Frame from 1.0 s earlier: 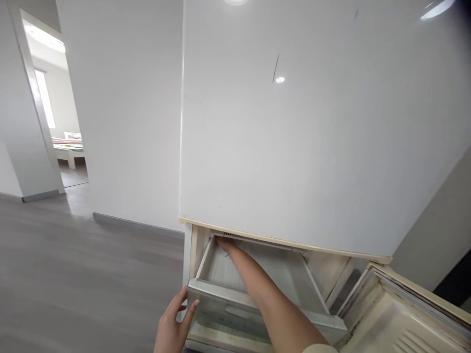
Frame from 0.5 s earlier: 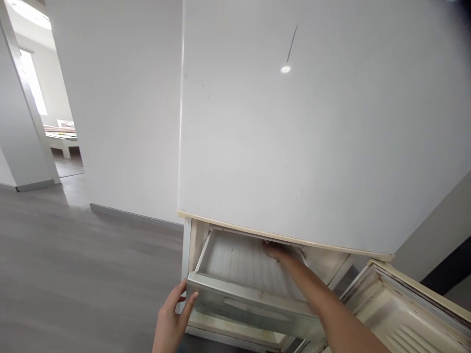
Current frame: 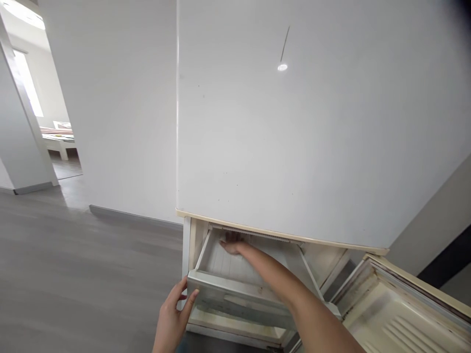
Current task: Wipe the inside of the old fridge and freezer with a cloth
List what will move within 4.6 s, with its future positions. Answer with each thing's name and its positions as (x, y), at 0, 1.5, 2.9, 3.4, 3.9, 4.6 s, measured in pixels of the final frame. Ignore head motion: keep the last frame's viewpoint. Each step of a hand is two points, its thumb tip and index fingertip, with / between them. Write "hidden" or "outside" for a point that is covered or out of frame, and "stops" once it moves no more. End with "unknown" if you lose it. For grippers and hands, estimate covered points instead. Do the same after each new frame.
white cloth: hidden (223, 260) (242, 270) (261, 276) (217, 268) (289, 278)
right hand: (220, 241)/(227, 234) (223, 266)/(217, 250) (248, 285)/(236, 270) (267, 287)/(259, 282) (221, 283)/(212, 281) (291, 274)/(283, 271)

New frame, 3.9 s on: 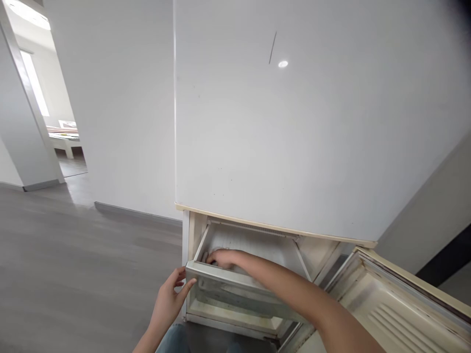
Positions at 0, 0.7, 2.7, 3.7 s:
white cloth: (215, 261) (283, 270) hidden (268, 283)
right hand: (218, 274)/(210, 273) (285, 266)/(278, 264) unknown

